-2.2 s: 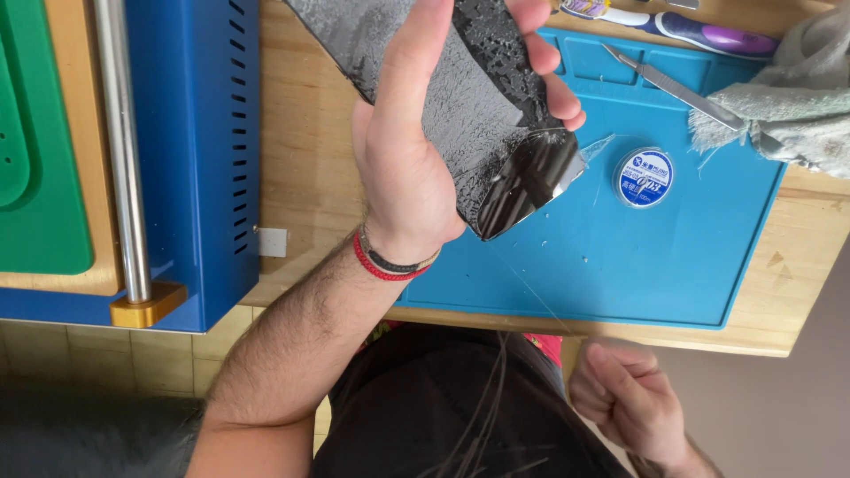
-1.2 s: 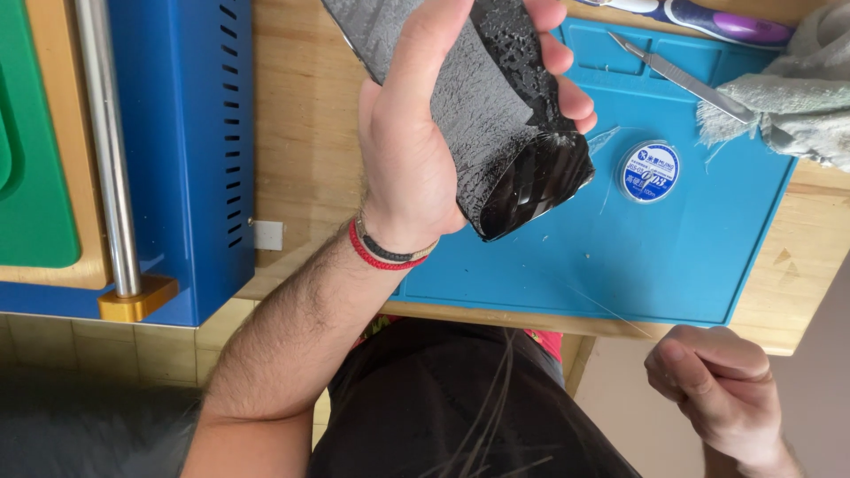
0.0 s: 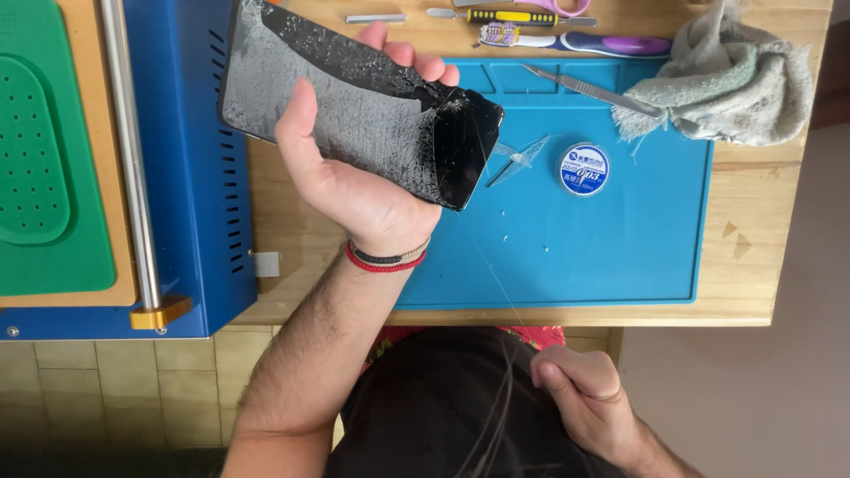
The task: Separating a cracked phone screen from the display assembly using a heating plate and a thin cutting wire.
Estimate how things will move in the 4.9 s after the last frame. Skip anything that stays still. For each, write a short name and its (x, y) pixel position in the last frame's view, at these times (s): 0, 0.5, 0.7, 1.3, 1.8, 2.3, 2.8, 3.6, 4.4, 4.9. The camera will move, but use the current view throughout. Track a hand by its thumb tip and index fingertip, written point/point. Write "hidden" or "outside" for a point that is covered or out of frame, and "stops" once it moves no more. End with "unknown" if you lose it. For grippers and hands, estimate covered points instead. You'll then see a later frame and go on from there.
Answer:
cracked black phone screen: (361, 104) (359, 108) (359, 108) (362, 109) (361, 105) (356, 103) (356, 92) (428, 152) (417, 144) (366, 100)
left hand: (305, 89)/(380, 38) (301, 91)/(379, 39) (302, 89)/(378, 40) (306, 87)/(381, 41) (310, 87)/(380, 49) (304, 86)/(370, 56) (296, 77)/(376, 36) (411, 155)/(515, 139) (364, 89)/(471, 96) (250, 52)/(393, 10)
right hand: (544, 365)/(542, 388) (556, 372)/(552, 401) (557, 375)/(557, 406) (561, 388)/(562, 417) (572, 399)/(573, 430) (574, 412)/(581, 443) (583, 395)/(572, 416) (709, 215)/(750, 136) (604, 176)/(619, 216) (664, 318)/(700, 347)

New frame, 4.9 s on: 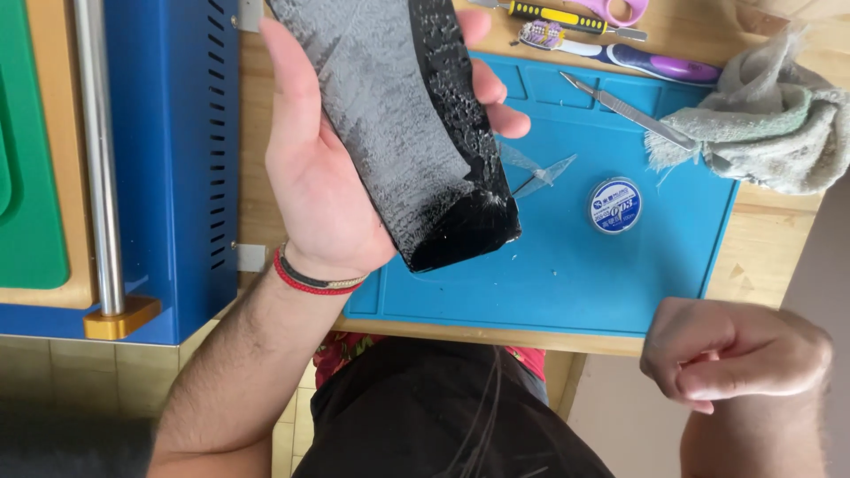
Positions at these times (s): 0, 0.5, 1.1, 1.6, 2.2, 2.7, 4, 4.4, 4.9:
cracked black phone screen: (405, 113) (413, 74) (327, 99) (275, 66) (269, 56) (303, 83) (407, 192) (355, 342) (423, 320)
left hand: (270, 36)/(455, 10) outside (147, 67)/(374, 5) (127, 66)/outside (134, 46)/outside (163, 68)/outside (308, 231)/(448, 116) (257, 453)/(388, 268) (390, 364)/(399, 275)
right hand: (687, 381)/(712, 408) (725, 176)/(644, 193) (708, 396)/(678, 404) (623, 463)/outside (702, 477)/outside outside outside (589, 265)/(592, 258) (537, 170)/(531, 121)

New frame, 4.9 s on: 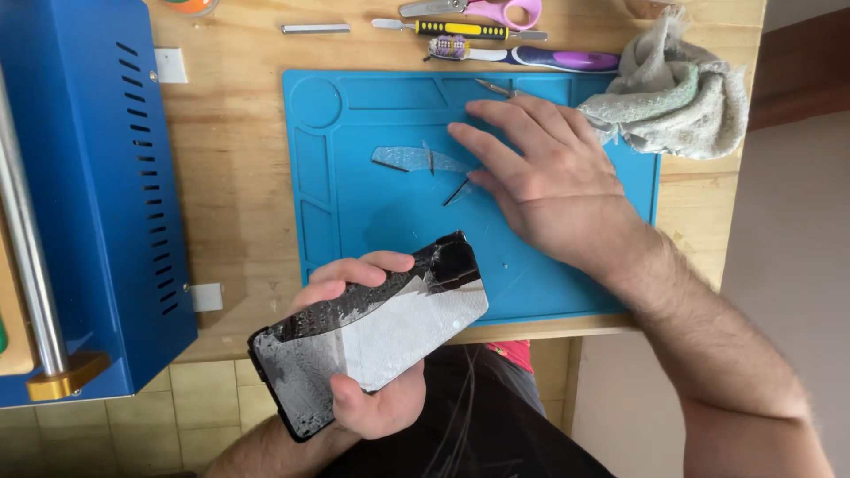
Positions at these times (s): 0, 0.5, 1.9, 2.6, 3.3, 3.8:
cracked black phone screen: (369, 329) (353, 302) (164, 422) (247, 305) (319, 288) (384, 291)
blue and white wire spool: (548, 196) (548, 196) (570, 209) (583, 244) (661, 220) (603, 212)
left hand: (337, 376)/(341, 291) (306, 356)/(337, 253) outside/(143, 365) (141, 329)/(250, 248) (259, 354)/(258, 287) (448, 391)/(439, 346)
right hand: (475, 172)/(458, 128) (633, 259)/(675, 232) (535, 230)/(582, 186) (568, 250)/(569, 230) (655, 218)/(653, 212) (573, 229)/(571, 209)

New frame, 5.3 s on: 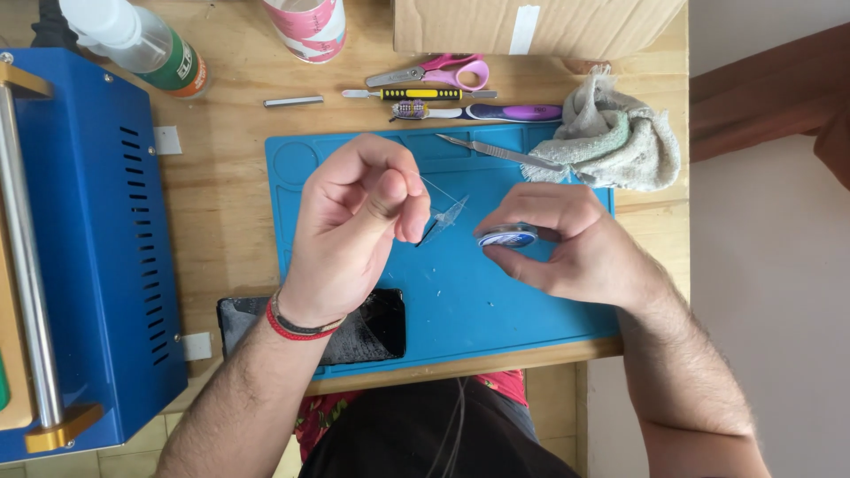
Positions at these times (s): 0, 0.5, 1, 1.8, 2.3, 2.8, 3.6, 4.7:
blue and white wire spool: (506, 236) (481, 266) (483, 275) (510, 243) (569, 224) (605, 181) (582, 201) (521, 221)
left hand: (398, 181)/(410, 192) (391, 201)/(406, 211) (339, 174)/(359, 188) (254, 179)/(242, 176) (255, 175)/(251, 170) (350, 176)/(362, 189) (322, 169)/(337, 184) (230, 176)/(246, 194)
right hand: (482, 254)/(478, 239) (463, 280)/(456, 269) (472, 282)/(463, 270) (491, 256)/(484, 224) (546, 242)/(535, 207) (628, 168)/(650, 177) (594, 202)/(587, 193) (511, 232)/(508, 208)

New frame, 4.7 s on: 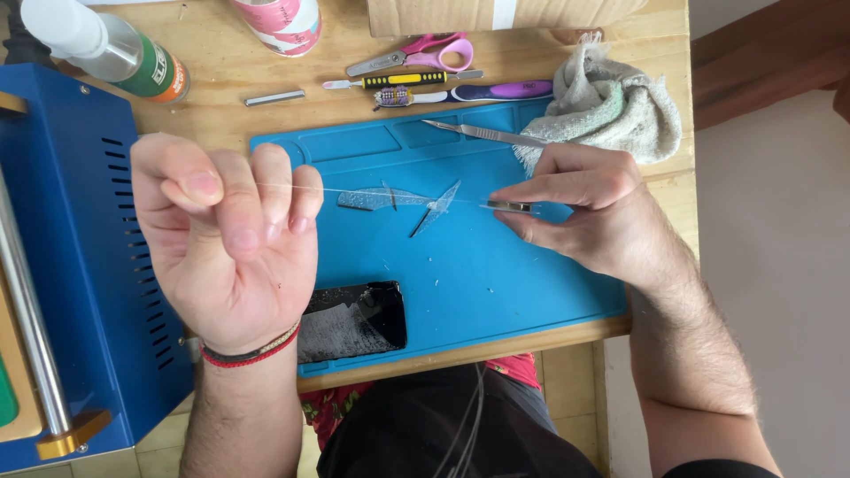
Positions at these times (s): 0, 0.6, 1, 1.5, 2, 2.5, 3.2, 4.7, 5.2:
blue and white wire spool: (510, 206) (548, 175) (625, 144) (688, 92) (606, 124) (562, 133) (584, 138) (746, 105) (721, 102)
left hand: (187, 186)/(208, 202) (162, 186)/(161, 190) (215, 177)/(233, 192) (307, 216)/(326, 228) (173, 219)/(193, 236) (167, 227)/(151, 238) (94, 225)/(127, 246) (332, 195)/(352, 209) (375, 169)/(383, 192)
right hand: (500, 218)/(496, 194) (549, 187)/(550, 158) (648, 146)/(632, 133) (686, 99)/(684, 92) (614, 125)/(609, 114) (560, 125)/(563, 122) (592, 144)/(615, 147) (745, 123)/(760, 131) (745, 106)/(754, 92)

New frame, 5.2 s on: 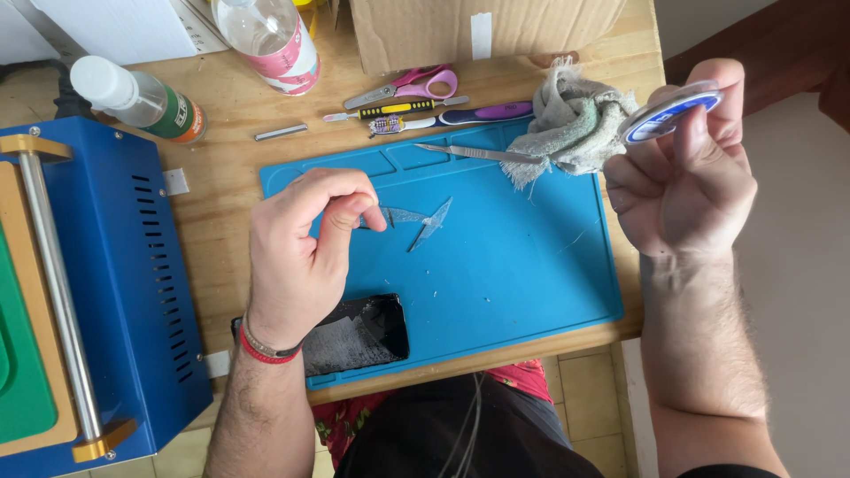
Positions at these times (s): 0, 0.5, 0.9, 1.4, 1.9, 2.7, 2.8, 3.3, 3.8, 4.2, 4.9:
blue and white wire spool: (672, 113) (656, 108) (655, 117) (652, 116) (628, 127) (653, 105) (630, 120) (543, 180) (561, 191) (572, 178) (559, 190)
left hand: (362, 190)/(372, 210) (362, 192)/(376, 217) (361, 189)/(375, 217) (382, 201)/(386, 232) (402, 193)/(405, 182) (316, 190)/(262, 88) (434, 195)/(401, 120) (507, 190)/(503, 190) (491, 183)/(486, 206) (526, 208)/(530, 155) (499, 195)/(501, 209)
right hand: (692, 116)/(700, 103) (673, 103)/(674, 102) (678, 106)/(673, 104) (658, 113)/(675, 100) (641, 141)/(663, 120) (668, 119)/(688, 105) (647, 132)/(667, 116) (560, 198)/(562, 163) (564, 192)/(563, 173) (600, 179)/(600, 165) (568, 196)/(565, 182)

